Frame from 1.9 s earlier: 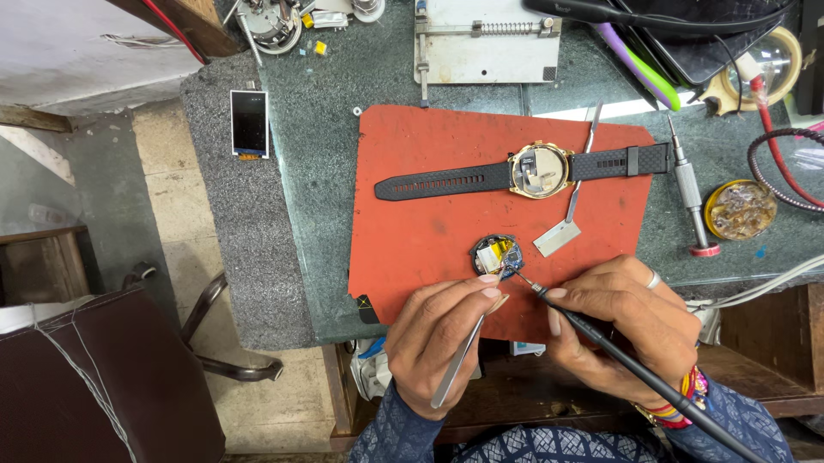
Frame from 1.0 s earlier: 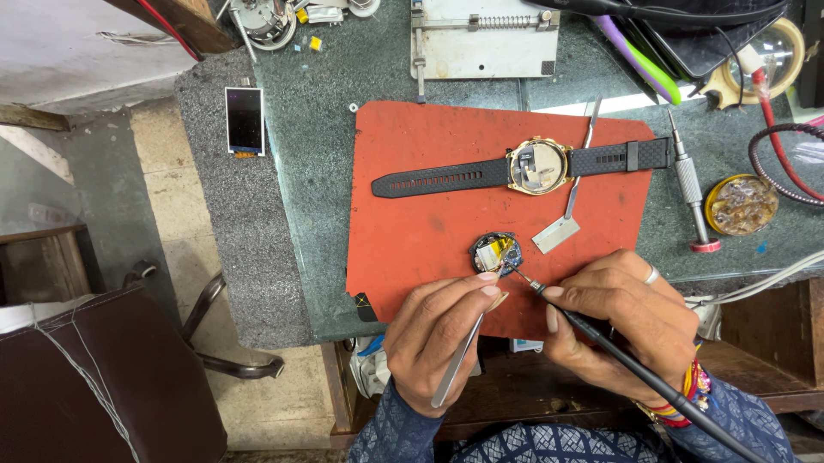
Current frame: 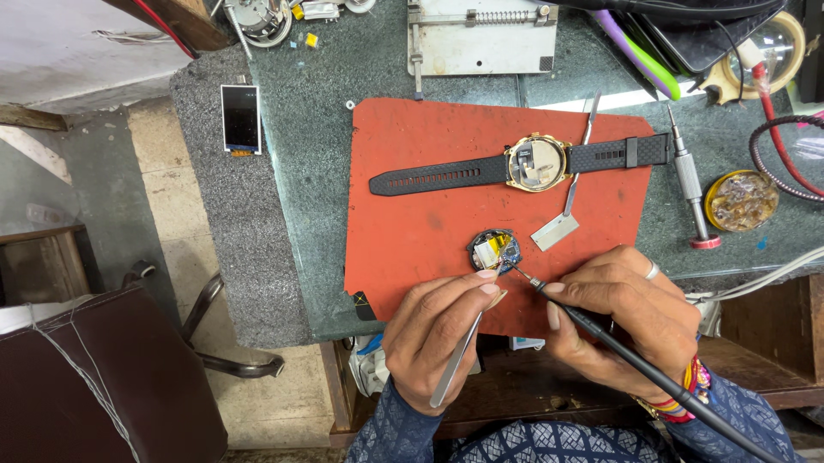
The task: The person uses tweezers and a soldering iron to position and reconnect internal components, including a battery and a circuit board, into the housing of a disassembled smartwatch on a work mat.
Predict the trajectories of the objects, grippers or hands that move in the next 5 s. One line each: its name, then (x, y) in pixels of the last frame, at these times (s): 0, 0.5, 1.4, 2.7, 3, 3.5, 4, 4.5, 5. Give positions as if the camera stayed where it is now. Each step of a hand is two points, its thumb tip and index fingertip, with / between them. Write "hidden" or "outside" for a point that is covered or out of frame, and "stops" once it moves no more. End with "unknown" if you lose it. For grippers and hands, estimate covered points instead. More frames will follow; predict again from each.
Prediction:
black soldering iron: (631, 359) (632, 359) (630, 355) (638, 340) (720, 330) outside outside outside hidden
metal tweezers: (462, 345) (465, 344) (464, 344) (458, 337) (422, 334) (359, 231) (398, 221) (385, 229) (385, 229)
left hand: (489, 298)/(487, 283) (491, 298)/(489, 283) (487, 299)/(487, 283) (493, 295)/(478, 285) (468, 294)/(450, 283) (381, 269)/(345, 227) (428, 271)/(416, 245) (431, 280)/(435, 248) (487, 279)/(477, 253)
right hand: (550, 298)/(564, 288) (549, 297)/(563, 288) (549, 296)/(566, 286) (580, 291)/(594, 276) (675, 258)/(735, 261) outside outside (718, 163)/(720, 147) (551, 265)/(553, 236)

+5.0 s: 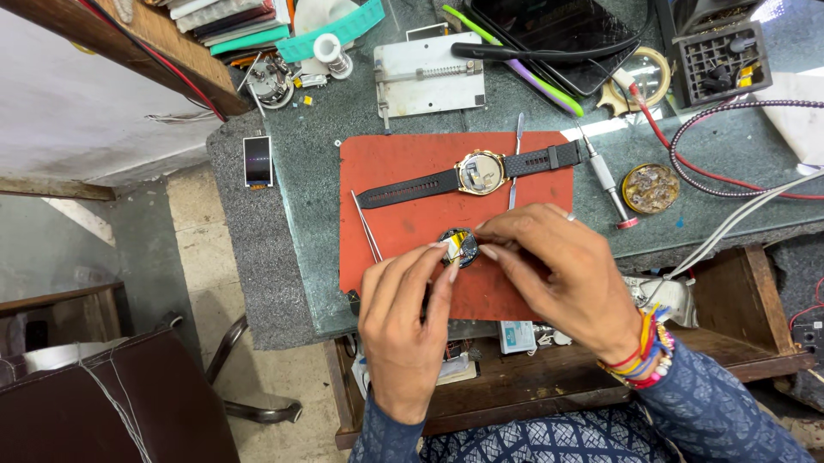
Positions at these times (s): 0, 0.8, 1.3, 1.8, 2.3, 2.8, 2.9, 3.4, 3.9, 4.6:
small piece of yellow tape: (457, 240) (454, 241) (445, 238) (417, 229) (315, 234) (378, 253) (394, 260) (483, 249) (581, 237) (581, 237)
left hand: (449, 274)/(437, 251) (445, 254)/(435, 242) (433, 251)/(425, 243) (416, 244)/(410, 241) (315, 260)/(307, 250) (366, 273)/(369, 258) (381, 277)/(384, 263) (455, 314)/(459, 301) (441, 306)/(439, 292) (439, 306)/(435, 290)
right hand: (493, 254)/(488, 229) (476, 277)/(471, 250) (474, 275)/(470, 251) (473, 276)/(471, 250) (467, 272)/(470, 251) (469, 275)/(475, 241) (482, 261)/(483, 230) (557, 272)/(553, 260) (597, 262)/(599, 228) (613, 225)/(610, 209)

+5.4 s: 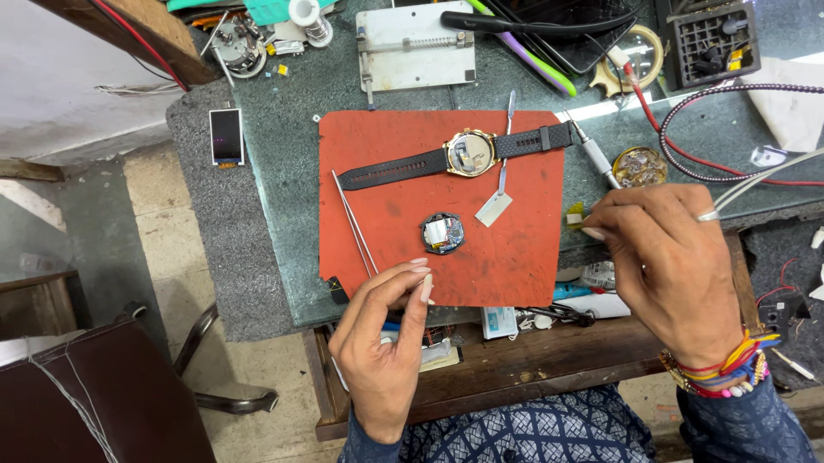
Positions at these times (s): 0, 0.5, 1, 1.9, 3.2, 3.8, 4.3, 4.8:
small piece of yellow tape: (574, 216) (499, 232) (490, 243) (476, 264) (460, 239) (452, 233) (454, 232) (469, 230)
left hand: (424, 289)/(419, 273) (438, 270)/(427, 240) (457, 276)/(459, 255) (456, 279)/(452, 248) (447, 240)/(437, 186) (441, 228)/(425, 172) stops
right hand: (605, 230)/(598, 222) (513, 252)/(516, 238) (472, 291)/(476, 262) (485, 289)/(482, 272) (480, 250)/(479, 220) (474, 253)/(462, 227) (481, 260)/(456, 234) (489, 249)/(479, 232)

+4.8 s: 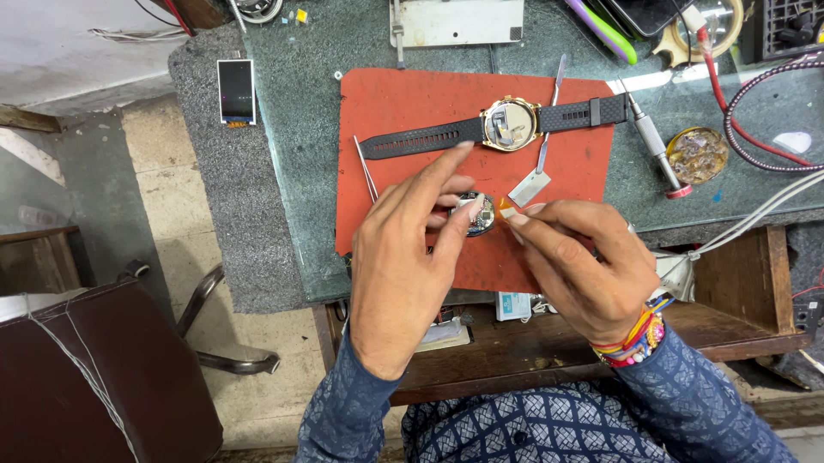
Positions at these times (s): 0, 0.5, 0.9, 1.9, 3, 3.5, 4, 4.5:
round watch circuit module with battery: (474, 213) (472, 212) (471, 214) (469, 214) (459, 213) stops
small piece of yellow tape: (506, 210) (502, 210) (487, 210) (493, 204) (473, 206) (473, 206) (469, 214) (466, 222)
left hand: (475, 207)/(465, 142) (474, 219)/(470, 180) (469, 219)/(468, 180) (465, 216)/(464, 179) (453, 214)/(451, 183) stops
right hand: (524, 232)/(520, 214) (519, 234)/(516, 216) (511, 237)/(503, 218) (507, 229)/(507, 218) (497, 240)/(486, 221) (498, 238)/(482, 220) (532, 222)/(503, 201) (531, 241)/(481, 205)

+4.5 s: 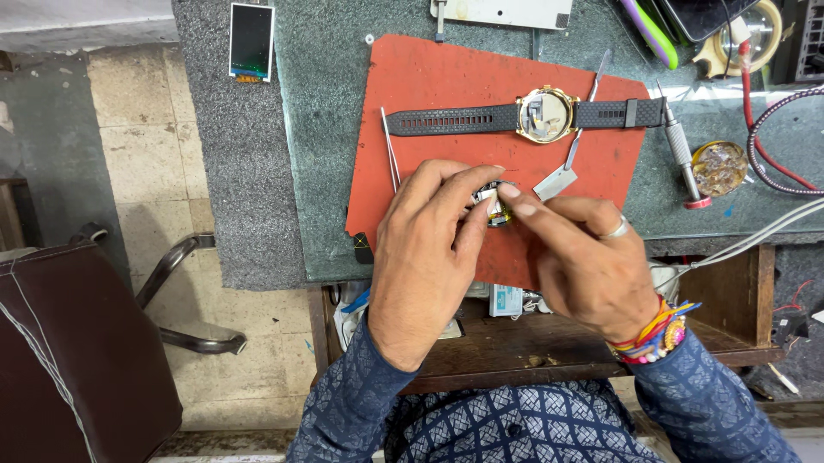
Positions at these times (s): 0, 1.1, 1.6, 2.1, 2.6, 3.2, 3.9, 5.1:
round watch circuit module with battery: (493, 203) (517, 198) (500, 190) (489, 185) (513, 210) (567, 259) (562, 262) (561, 297)
gold watch case with black strap: (545, 114) (540, 100) (588, 103) (581, 143) (692, 244) (599, 275) (583, 285) (563, 307)
small piece of yellow tape: (500, 212) (529, 195) (509, 179) (483, 174) (501, 203) (556, 260) (551, 266) hidden
left hand: (485, 203)/(491, 168) (516, 229)/(521, 162) (517, 215)/(489, 161) (487, 200)/(477, 142) (516, 241)/(502, 157) (563, 288)/(556, 225) (533, 260)/(533, 229) (560, 320)/(570, 265)
right hand: (559, 239)/(518, 196) (618, 123)/(589, 80) (703, 156)/(647, 116) (668, 171)/(660, 156) (770, 258)/(795, 233) (633, 274)/(627, 250) (614, 288)/(609, 260) (610, 304)/(593, 284)

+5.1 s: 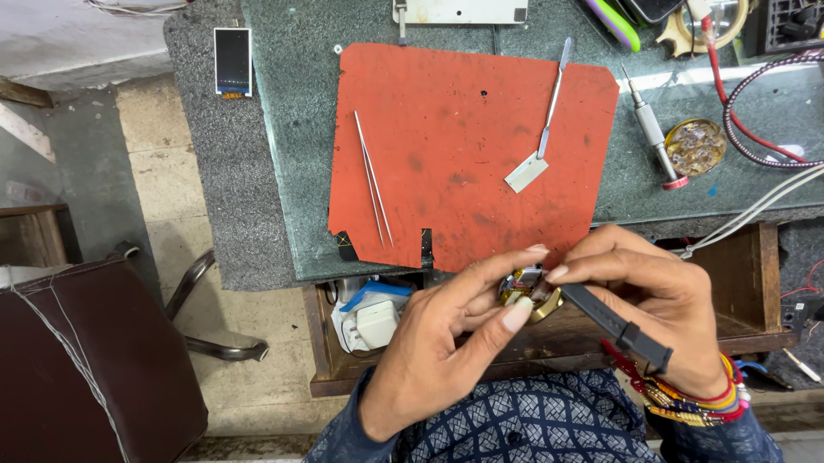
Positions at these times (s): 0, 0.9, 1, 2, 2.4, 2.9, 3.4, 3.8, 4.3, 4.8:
round watch circuit module with battery: (521, 287) (523, 312) (516, 306) (529, 287) (495, 218) (482, 211) (485, 201) (484, 190) hidden hidden
gold watch case with black strap: (546, 301) (544, 335) (543, 335) (532, 312) (537, 311) (528, 276) (557, 267) (540, 236) (538, 228) (543, 226)
small piece of yellow tape: hidden hidden hidden hidden (493, 229) (472, 211) (474, 202) (473, 184) hidden hidden
left hand: (519, 308)/(532, 256) (518, 332)/(547, 289) (518, 325)/(541, 280) (506, 301)/(534, 263) (476, 237)/(491, 194) (505, 306)/(502, 252) (481, 229)/(473, 156) (484, 245)/(476, 194) (533, 227)/(536, 196) (538, 216)/(530, 210)
right hand: (579, 293)/(561, 275) (581, 321)/(575, 310) (582, 324)/(576, 313) (585, 304)/(569, 291) (589, 300)/(577, 287) (574, 275)/(559, 272) (607, 262)/(592, 260) (590, 241)/(573, 228) (581, 239)/(553, 219) (581, 233)/(559, 215)

